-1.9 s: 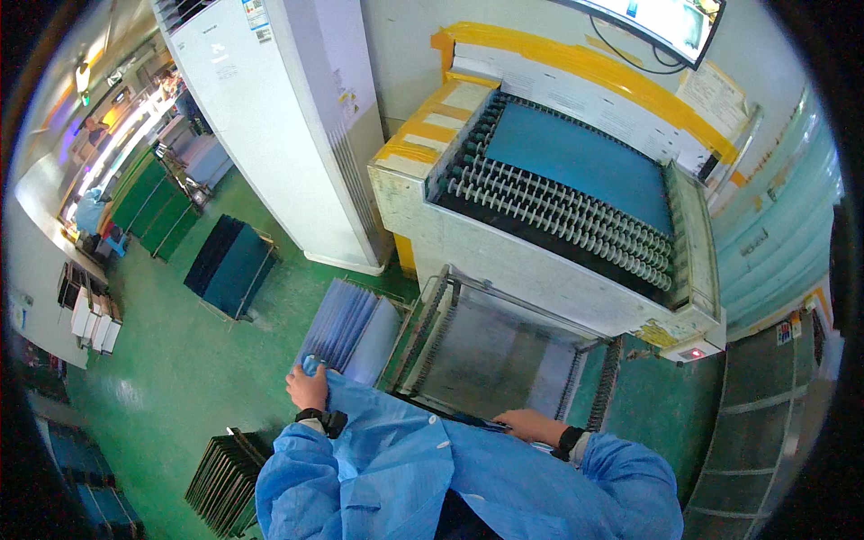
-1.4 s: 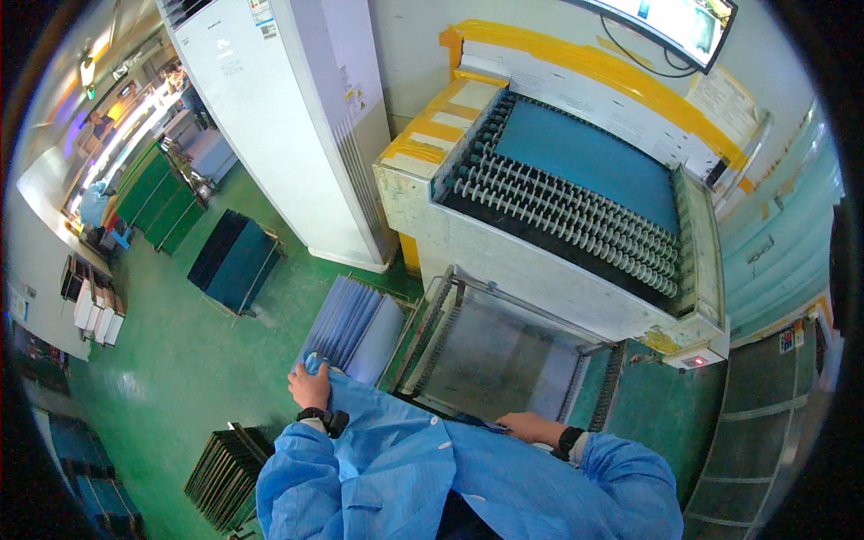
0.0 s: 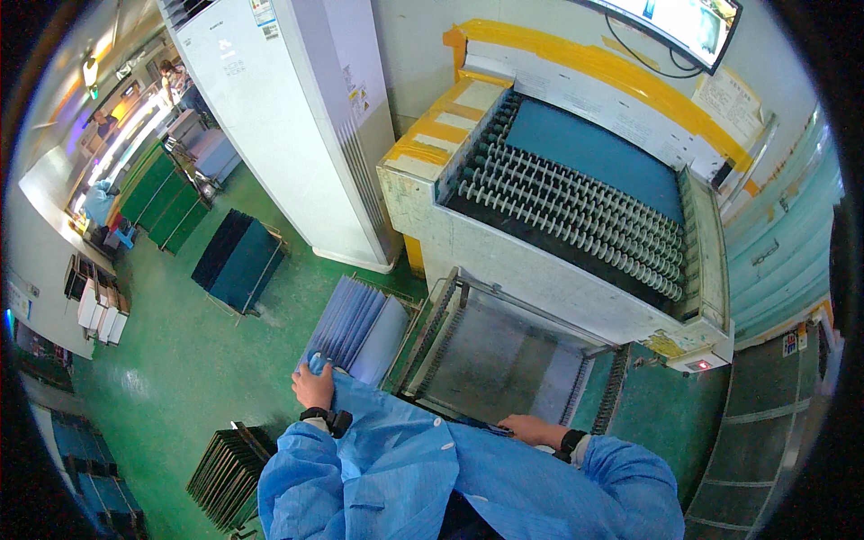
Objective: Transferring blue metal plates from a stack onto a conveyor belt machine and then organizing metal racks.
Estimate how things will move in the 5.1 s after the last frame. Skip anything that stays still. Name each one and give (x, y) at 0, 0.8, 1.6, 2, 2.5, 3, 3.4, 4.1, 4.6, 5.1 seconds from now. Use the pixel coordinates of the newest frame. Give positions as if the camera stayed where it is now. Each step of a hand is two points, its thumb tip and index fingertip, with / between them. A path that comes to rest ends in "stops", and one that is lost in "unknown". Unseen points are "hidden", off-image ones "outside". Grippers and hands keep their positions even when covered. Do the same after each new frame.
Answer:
blue metal plate: (478, 424) (479, 424) (478, 424) (478, 423) (478, 423) (478, 423) (478, 423) (481, 426) (471, 425) (484, 405)
right hand: (505, 438)/(497, 428) (505, 438)/(499, 430) (505, 437)/(498, 430) (505, 436)/(499, 431) (503, 437)/(499, 431) (504, 437)/(498, 430) (502, 439)/(497, 430) (505, 441)/(499, 434) (523, 446)/(507, 436) (563, 435)/(556, 422)

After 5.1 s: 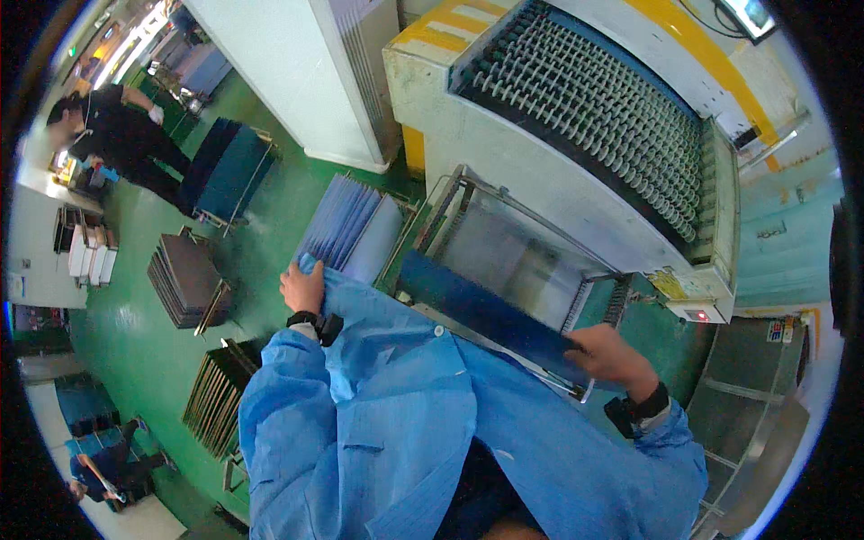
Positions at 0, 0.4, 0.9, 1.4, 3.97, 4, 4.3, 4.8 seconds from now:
blue metal plate: (489, 316) (603, 208) (623, 122) (620, 97) (605, 71) stops
slotted metal rack: (513, 277) (513, 277) (513, 277) (513, 277) (485, 286) (484, 286) (491, 283) (480, 291)
left hand: (319, 266)/(294, 263) (317, 264)/(292, 262) (312, 269)/(289, 270) (309, 280)/(284, 279) (445, 337)/(436, 335) (445, 338)/(436, 337) (443, 330)/(437, 338) (434, 339)/(440, 354)
right hand: (569, 359)/(562, 344) (663, 273)/(661, 256) (669, 187)/(667, 183) (637, 137)/(633, 137) (511, 200)/(514, 197) (510, 200)/(513, 197) (504, 199)/(507, 198) (499, 203)/(510, 208)

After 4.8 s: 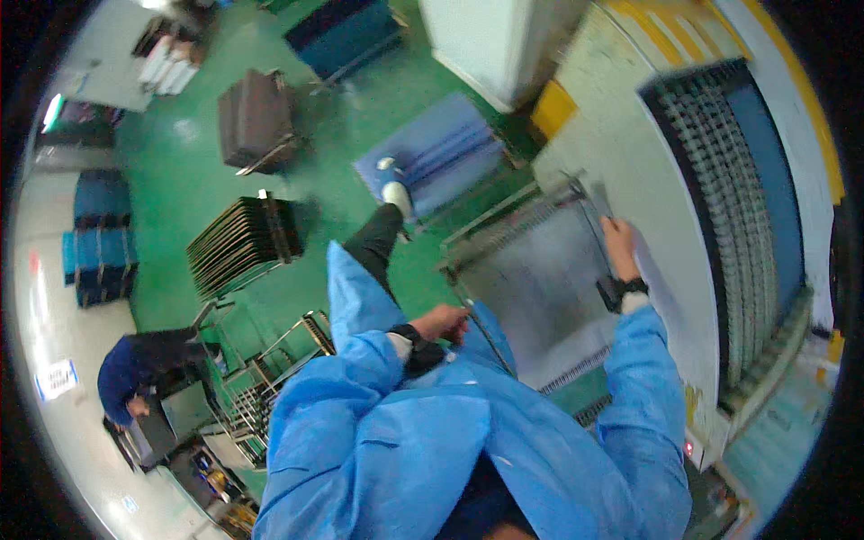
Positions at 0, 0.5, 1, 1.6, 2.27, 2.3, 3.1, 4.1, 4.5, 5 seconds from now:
slotted metal rack: (537, 290) (539, 294) (541, 293) (540, 291) (554, 310) (555, 309) (557, 311) (423, 282) (330, 289) (316, 327)
left hand: (468, 309)/(465, 326) (465, 334)/(455, 327) (463, 338)/(451, 332) (465, 329)/(446, 334) (476, 248)/(460, 230) (476, 246)/(461, 231) (490, 256)/(478, 252) (314, 303)/(319, 304) (264, 351)/(277, 354) (295, 406)/(310, 407)
right hand: (603, 218)/(608, 228) (596, 219)/(604, 220) (602, 219)/(603, 218) (600, 218)/(597, 213) (626, 287)/(626, 284) (631, 303)/(632, 300) (609, 350)/(619, 348) (525, 247)/(534, 240) (498, 185)/(506, 180) (400, 149)/(408, 134)

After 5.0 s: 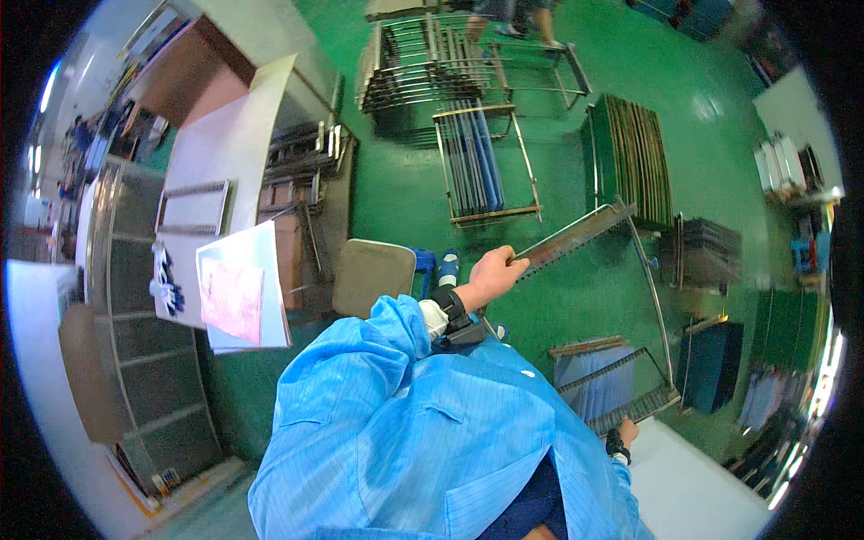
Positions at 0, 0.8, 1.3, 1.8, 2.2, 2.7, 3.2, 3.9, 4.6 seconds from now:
slotted metal rack: (578, 331) (577, 256) (543, 190) (537, 166) (516, 134) (465, 82) (441, 50) (434, 46) (432, 48)
left hand: (526, 262)/(510, 267) (469, 169)/(458, 181) (441, 137)/(431, 151) (436, 116)/(430, 131) (424, 79)/(420, 93) (373, 51)/(374, 59) (362, 39)/(364, 43) (378, 42)/(371, 41) (402, 157)/(402, 161)
right hand: (622, 418)/(625, 425) (636, 355)/(644, 358) (628, 242)/(636, 245) (620, 203)/(627, 205) (597, 162)/(603, 166) (528, 57)/(537, 58) (484, 11)/(494, 13) (479, 67)/(482, 71) (507, 256)/(504, 259)

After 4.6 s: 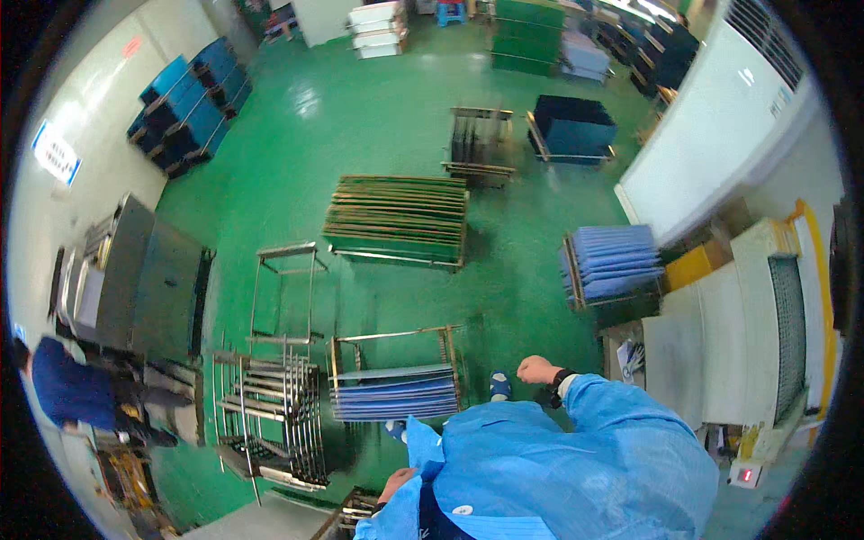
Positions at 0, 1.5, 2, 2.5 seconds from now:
left hand: (413, 471)/(413, 470) (464, 367)/(464, 373) (492, 316)/(490, 323) (465, 249)/(464, 256)
right hand: (518, 376)/(519, 377) (589, 375)/(591, 380) (604, 340)/(603, 347) (595, 274)/(594, 279)

